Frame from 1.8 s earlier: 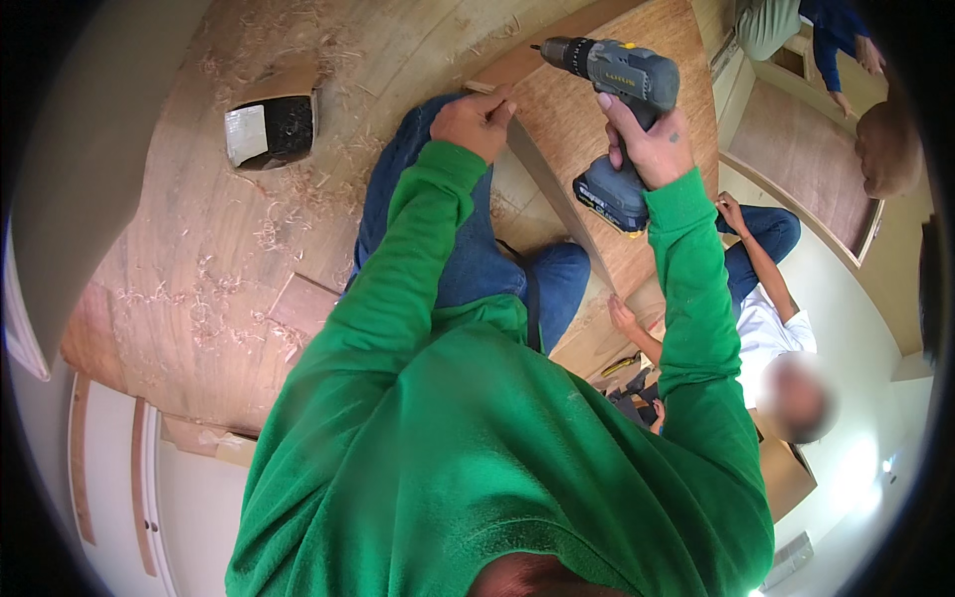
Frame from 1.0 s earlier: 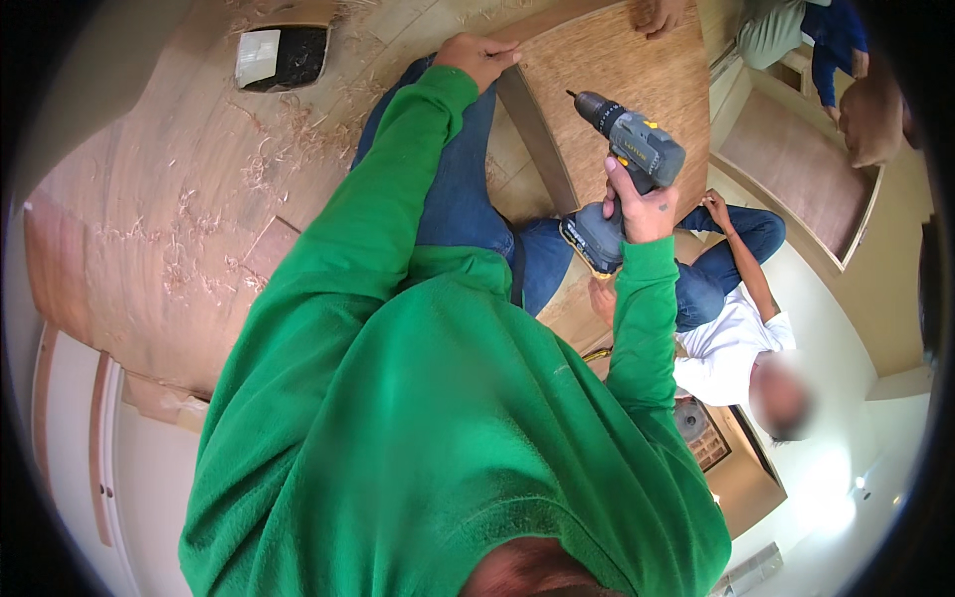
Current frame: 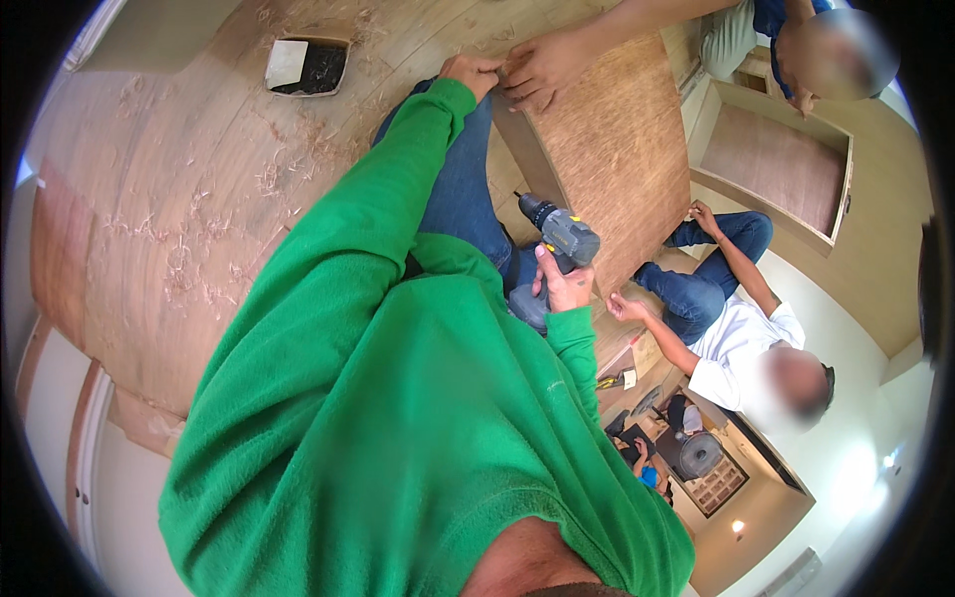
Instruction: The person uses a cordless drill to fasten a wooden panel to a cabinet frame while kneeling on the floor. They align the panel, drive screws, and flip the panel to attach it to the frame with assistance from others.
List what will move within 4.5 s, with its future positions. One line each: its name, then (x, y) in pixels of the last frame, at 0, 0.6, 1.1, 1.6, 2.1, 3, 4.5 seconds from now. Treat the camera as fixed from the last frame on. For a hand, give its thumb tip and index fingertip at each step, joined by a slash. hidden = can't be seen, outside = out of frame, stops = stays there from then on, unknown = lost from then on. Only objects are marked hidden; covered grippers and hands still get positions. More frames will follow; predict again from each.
grey and yellow cordless drill: (555, 254) (547, 252) (541, 243) (543, 244) (556, 265) (562, 282) (553, 268)
left hand: (492, 76)/(500, 60) (483, 70)/(487, 62) (491, 75)/(495, 69) (461, 63)/(463, 64) (502, 137)/(503, 138) (511, 181)/(504, 183) (506, 185)/(501, 183)
right hand: (540, 247)/(543, 252) (530, 246)/(534, 252) (524, 242)/(528, 246) (527, 245)/(529, 249) (539, 282)/(564, 257) (552, 284)/(561, 273) (542, 272)/(547, 263)

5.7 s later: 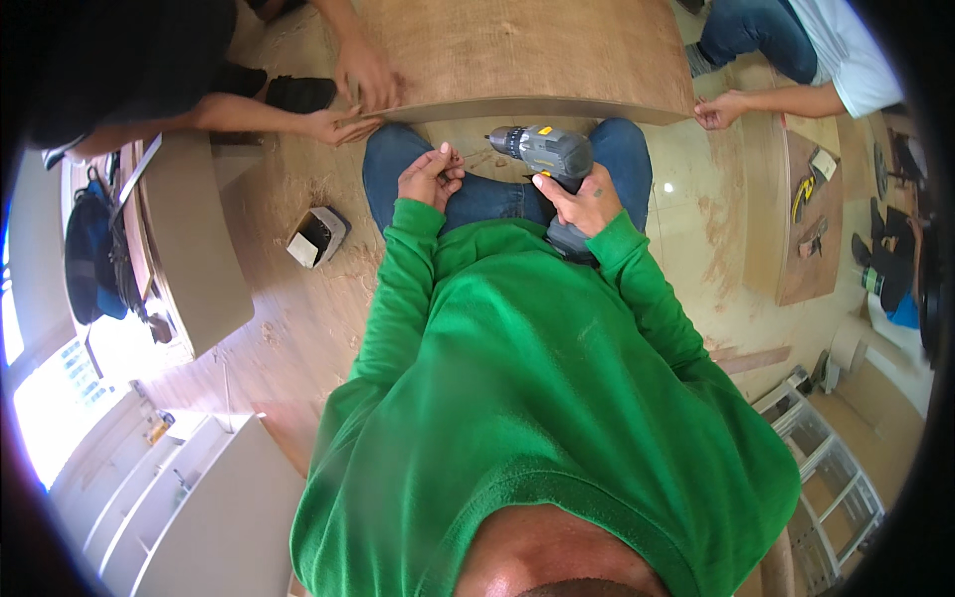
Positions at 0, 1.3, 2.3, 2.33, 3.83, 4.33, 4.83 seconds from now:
grey and yellow cordless drill: (558, 170) (542, 159) (704, 203) (709, 204) (705, 201) (705, 201) (696, 198)
thin plywood panel: (515, 45) (515, 45) (576, 24) (577, 23) (561, 23) (544, 26) (525, 27)
left hand: (444, 146)/(452, 155) (416, 150)/(426, 150) (594, 66)/(597, 54) (595, 66)/(597, 54) (594, 69)/(593, 58) (591, 69)/(593, 58) (501, 130)/(499, 128)
right hand: (538, 183)/(541, 180) (531, 180)/(536, 166) (689, 181)/(702, 175) (690, 171)/(700, 166) (677, 114)/(682, 117) (672, 117)/(675, 121) (673, 203)/(693, 200)

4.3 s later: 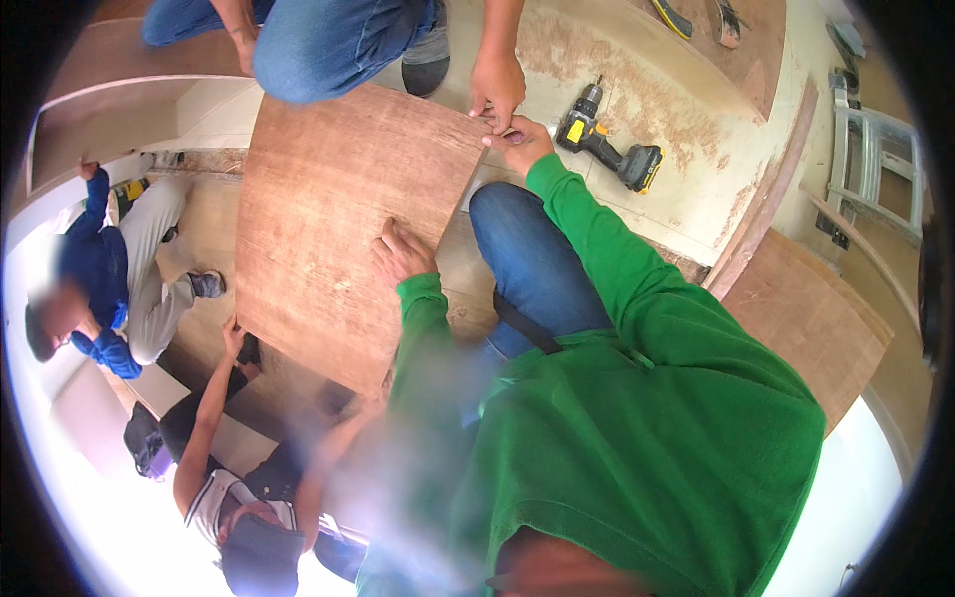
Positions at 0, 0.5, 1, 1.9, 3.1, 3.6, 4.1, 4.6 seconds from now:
grey and yellow cordless drill: (600, 142) (595, 124) (592, 227) (528, 338) (523, 336) (454, 427) (423, 463) (435, 444)
left hand: (401, 230)/(390, 219) (430, 341)/(428, 334) (429, 370)/(437, 370) (430, 366)/(437, 366) (424, 394)/(428, 387) (406, 405)/(410, 395) (403, 408)/(405, 397) (412, 392)/(415, 381)
right hand: (485, 142)/(493, 130) (588, 145)/(598, 117) (577, 209)/(582, 199) (550, 320)/(527, 297) (538, 318)/(523, 296) (467, 398)/(465, 384) (433, 436)/(432, 428) (445, 430)/(431, 413)

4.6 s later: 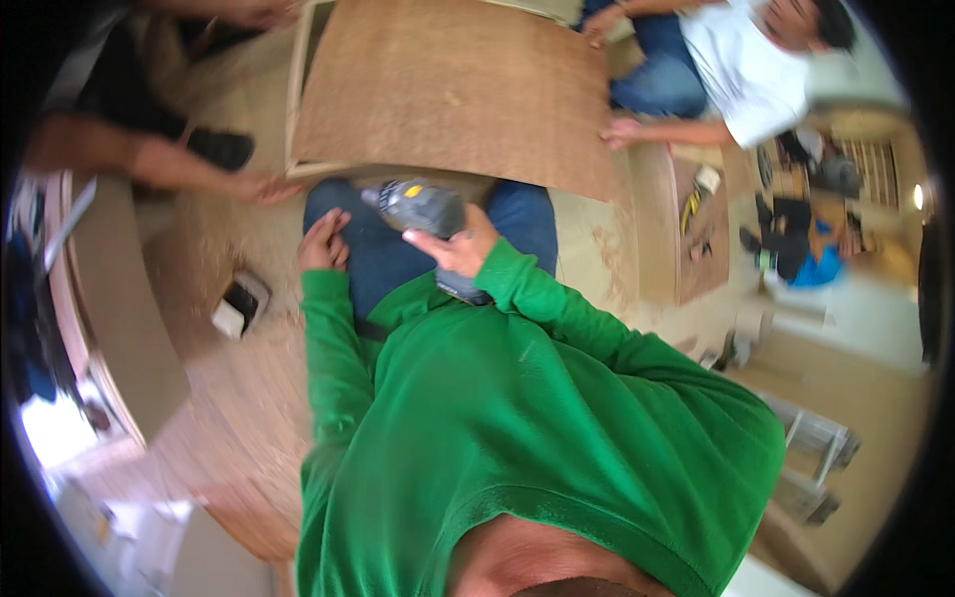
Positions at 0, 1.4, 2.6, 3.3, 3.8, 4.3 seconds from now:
grey and yellow cordless drill: (433, 224) (527, 237) stops
thin plywood panel: (460, 90) (460, 90) (460, 90) (422, 76) (431, 73) (432, 82)
left hand: (327, 215)/(337, 212) (405, 213)/(402, 218) (358, 205)/(371, 204) stops
right hand: (411, 240)/(410, 216) (511, 234)/(507, 222) (511, 228)/(505, 219) stops

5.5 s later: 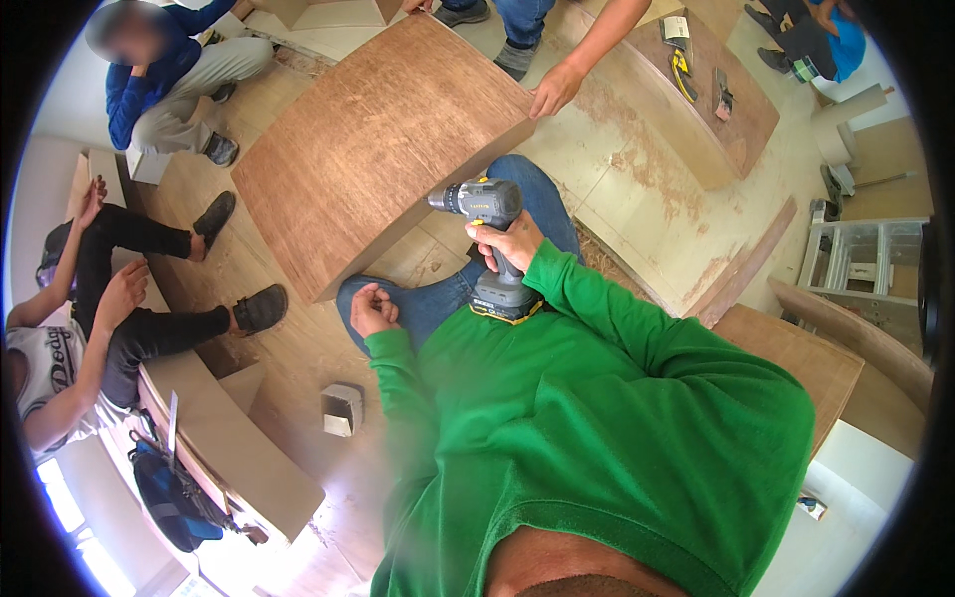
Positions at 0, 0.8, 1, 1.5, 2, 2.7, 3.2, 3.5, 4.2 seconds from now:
grey and yellow cordless drill: (492, 231) (495, 230) (495, 228) (498, 228) (502, 225) (507, 222) (503, 225) (507, 222) (529, 220)
left hand: (364, 290)/(373, 285) (364, 291)/(374, 285) (365, 291)/(374, 285) (365, 290)/(373, 284) (374, 289)/(378, 281) (373, 287)/(377, 282) (368, 289)/(375, 284) (364, 289)/(373, 285) (319, 315)/(321, 312)
right hand: (471, 230)/(474, 233) (473, 226)/(476, 228) (475, 224)/(478, 226) (476, 222)/(480, 224) (487, 213)/(486, 215) (488, 212)/(487, 214) (484, 216)/(490, 219) (486, 214)/(491, 217) (518, 193)/(513, 203)

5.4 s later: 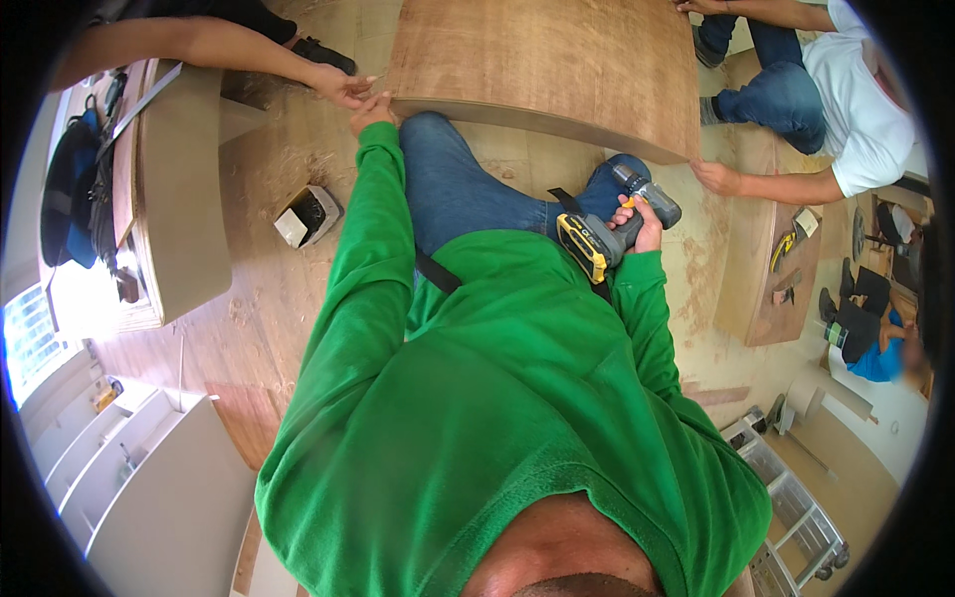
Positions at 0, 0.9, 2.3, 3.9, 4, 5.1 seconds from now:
left hand: (385, 92)/(380, 92) (495, 113)/(490, 72) (491, 111)/(489, 70) (400, 113)/(393, 113) (392, 117)/(388, 116) (370, 95)/(382, 97)

